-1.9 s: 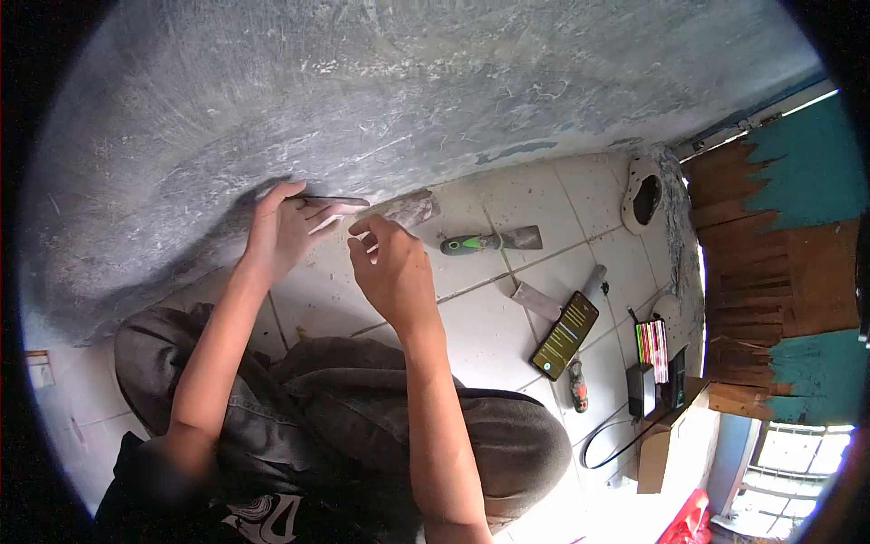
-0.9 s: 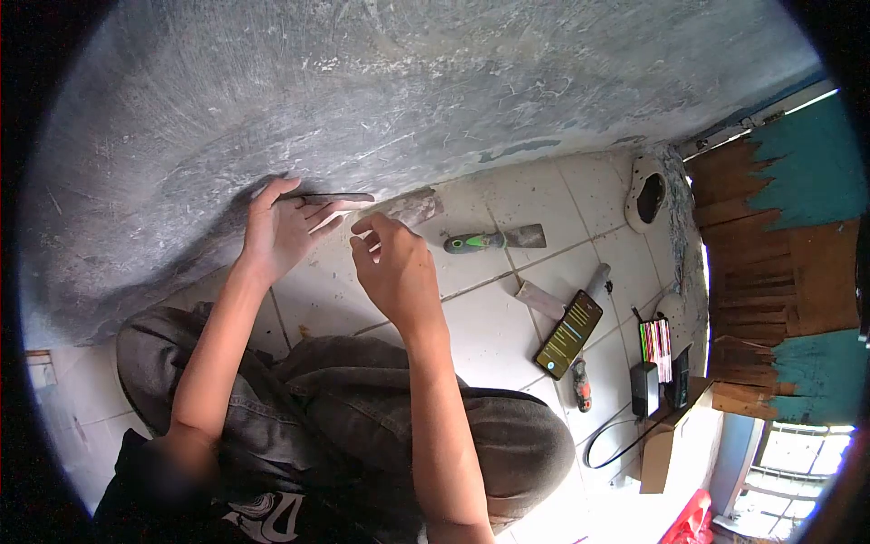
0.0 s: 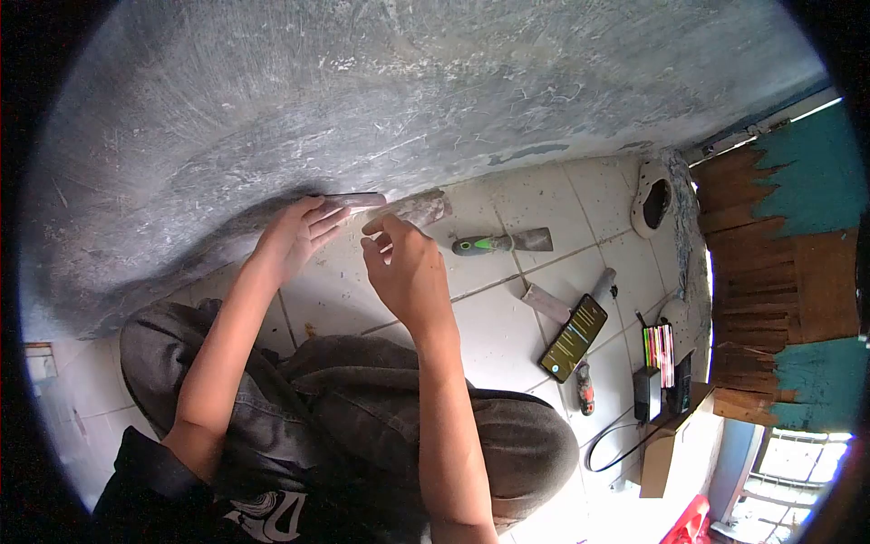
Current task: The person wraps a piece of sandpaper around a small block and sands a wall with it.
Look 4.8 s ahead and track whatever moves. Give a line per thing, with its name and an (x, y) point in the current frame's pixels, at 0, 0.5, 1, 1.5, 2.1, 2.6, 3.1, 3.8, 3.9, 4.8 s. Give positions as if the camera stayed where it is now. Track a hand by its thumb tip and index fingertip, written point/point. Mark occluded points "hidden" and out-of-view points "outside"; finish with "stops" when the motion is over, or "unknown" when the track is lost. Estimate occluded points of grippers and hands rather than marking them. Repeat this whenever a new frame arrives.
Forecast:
folded brown sandpaper: (348, 200) (356, 196) (376, 241) (375, 250) (376, 252) (378, 256) (368, 264) (353, 216) (356, 220) hidden
left hand: (316, 199)/(330, 201) (317, 198)/(335, 200) (366, 243)/(378, 247) (368, 247)/(374, 250) (372, 250)/(377, 243) (369, 248)/(377, 247) (364, 243)/(374, 237) (343, 215)/(358, 211) (334, 212)/(340, 215) unknown
right hand: (369, 245)/(374, 233) (371, 244)/(376, 231) (374, 246)/(392, 209) (362, 256)/(381, 222) (363, 254)/(383, 226) (364, 256)/(383, 220) (362, 251)/(383, 215) (348, 226)/(364, 199) (343, 225)/(364, 194) (367, 234)/(386, 213)

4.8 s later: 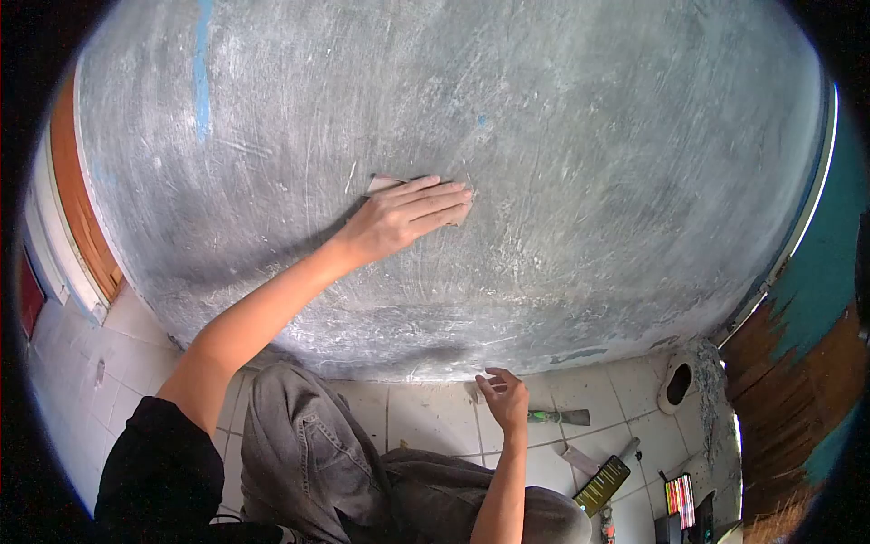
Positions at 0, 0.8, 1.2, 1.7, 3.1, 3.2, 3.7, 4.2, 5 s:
folded brown sandpaper: (419, 199) (427, 210) (429, 217) (489, 246) (582, 296) (586, 299) (582, 306) (455, 393) (458, 388)
left hand: (442, 216)/(463, 210) (454, 237)/(476, 230) (457, 234)/(475, 232) (499, 264)/(520, 270) (574, 313)/(591, 318) (581, 316)/(597, 319) (584, 320)/(598, 324) (464, 385)/(468, 384) (452, 377)/(464, 391)
right hand: (479, 379)/(489, 372) (474, 387)/(484, 379) (474, 388)/(484, 380) (472, 388)/(481, 379) (468, 389)/(475, 380) (467, 388)/(475, 379) (470, 388)/(477, 381) (450, 397)/(466, 386) (462, 375)/(464, 373)

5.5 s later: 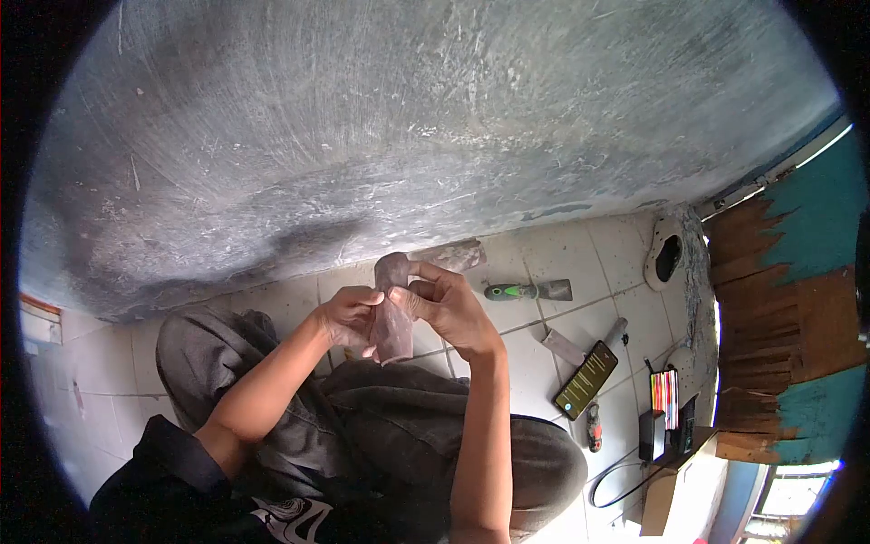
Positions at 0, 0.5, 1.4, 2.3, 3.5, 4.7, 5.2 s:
folded brown sandpaper: (393, 307) (399, 283) (362, 234) (369, 243) (371, 228) (371, 233) (372, 236)
left hand: (373, 283)/(402, 305) (404, 276)/(417, 304) (363, 229)/(389, 239) (369, 235)/(389, 241) (370, 223)/(391, 231) stops
right hand: (392, 292)/(392, 273) (415, 274)/(422, 267) (419, 277)/(426, 263) (407, 310)/(417, 291) (406, 319)/(418, 299) stops

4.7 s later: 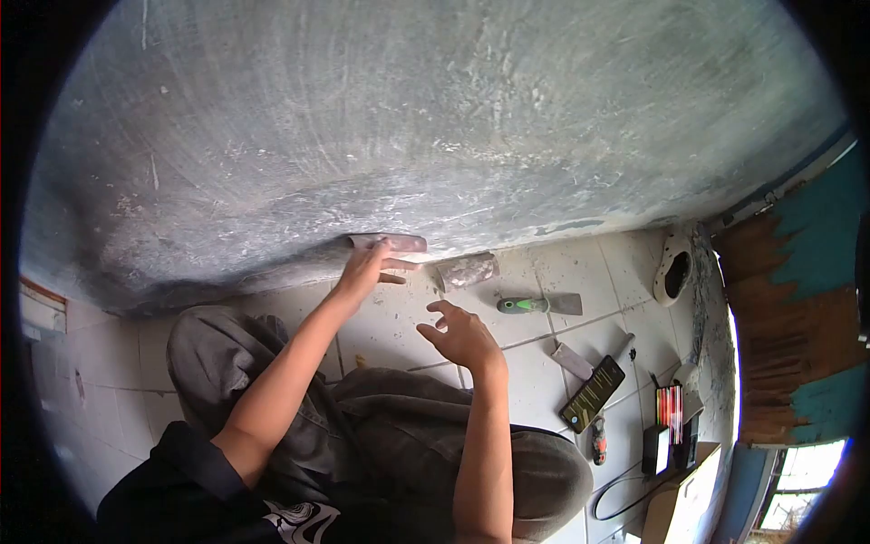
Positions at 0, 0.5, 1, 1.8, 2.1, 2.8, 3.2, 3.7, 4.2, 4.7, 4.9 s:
folded brown sandpaper: (389, 243) (389, 246) (390, 246) (386, 240) (397, 263) (429, 279) (425, 283) (428, 285) (428, 296) (433, 289) (438, 290)
left hand: (389, 235)/(409, 244) (390, 238)/(406, 246) (388, 238)/(404, 245) (387, 234)/(403, 242) (379, 236)/(396, 244) (415, 277)/(424, 286) (421, 274)/(422, 272) (421, 272)/(421, 268) (420, 264)/(434, 277) (427, 272)/(435, 275) (432, 273)/(438, 274)
right hand: (420, 328)/(434, 309) (419, 328)/(433, 310) (419, 329)/(433, 309) (415, 326)/(430, 305) (425, 319)/(442, 293) (444, 279)/(441, 278) (441, 286)/(449, 284) (443, 288)/(452, 288) (449, 288)/(455, 287) (455, 269)/(459, 270) (447, 278)/(460, 273)

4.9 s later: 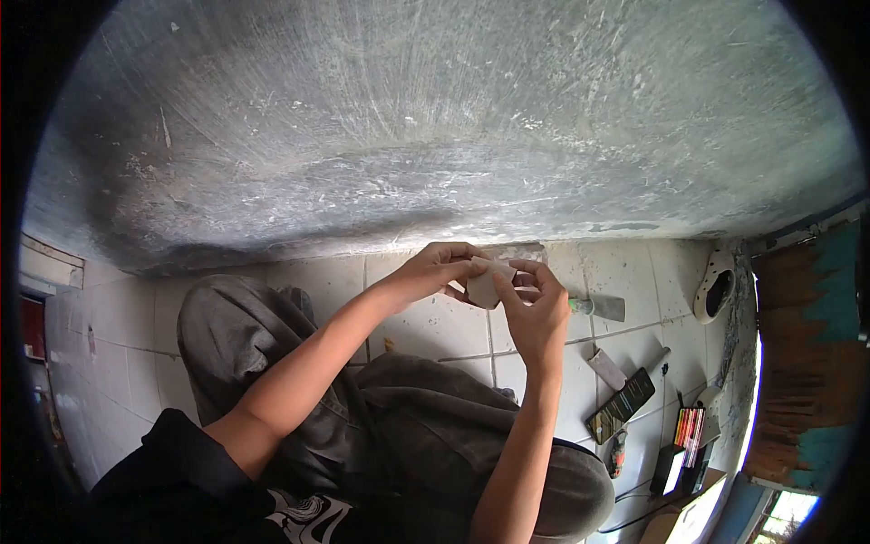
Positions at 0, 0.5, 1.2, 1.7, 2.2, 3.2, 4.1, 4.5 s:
folded brown sandpaper: (489, 283) (495, 279) (491, 283) (488, 287) (478, 285) (484, 302) (487, 309) (485, 313)
left hand: (485, 264)/(490, 264) (489, 264)/(487, 256) (488, 261)/(490, 262) (495, 280)/(501, 261) (488, 264)/(484, 260) stops
right hand: (502, 272)/(516, 267) (512, 270)/(524, 269) (512, 266)/(519, 279) (514, 261)/(516, 286) (503, 267)/(509, 263) (507, 268)/(511, 267) (503, 271)/(508, 275) (505, 272)/(511, 275)

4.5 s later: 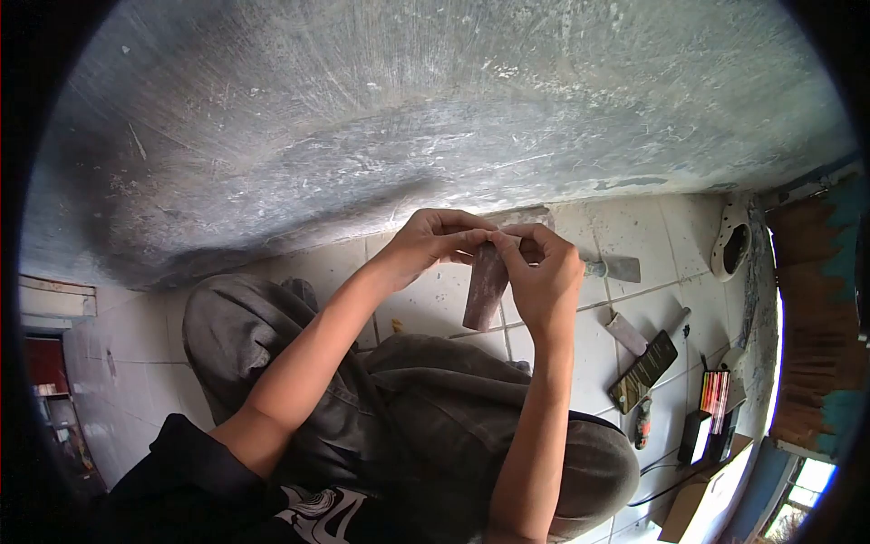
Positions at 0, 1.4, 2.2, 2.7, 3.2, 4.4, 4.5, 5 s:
folded brown sandpaper: (487, 283) (481, 245) (472, 247) (442, 203) (446, 208) (436, 221) stops
left hand: (483, 233)/(493, 232) (462, 205)/(469, 205) (472, 244)/(478, 253) (418, 197)/(434, 208) (440, 209)/(453, 211) (436, 206)/(443, 215) stops
right hand: (503, 236)/(510, 239) (488, 229)/(502, 231) (516, 225)/(524, 224) (519, 222)/(523, 220) (510, 231)/(514, 226) (487, 254)/(494, 239) stops

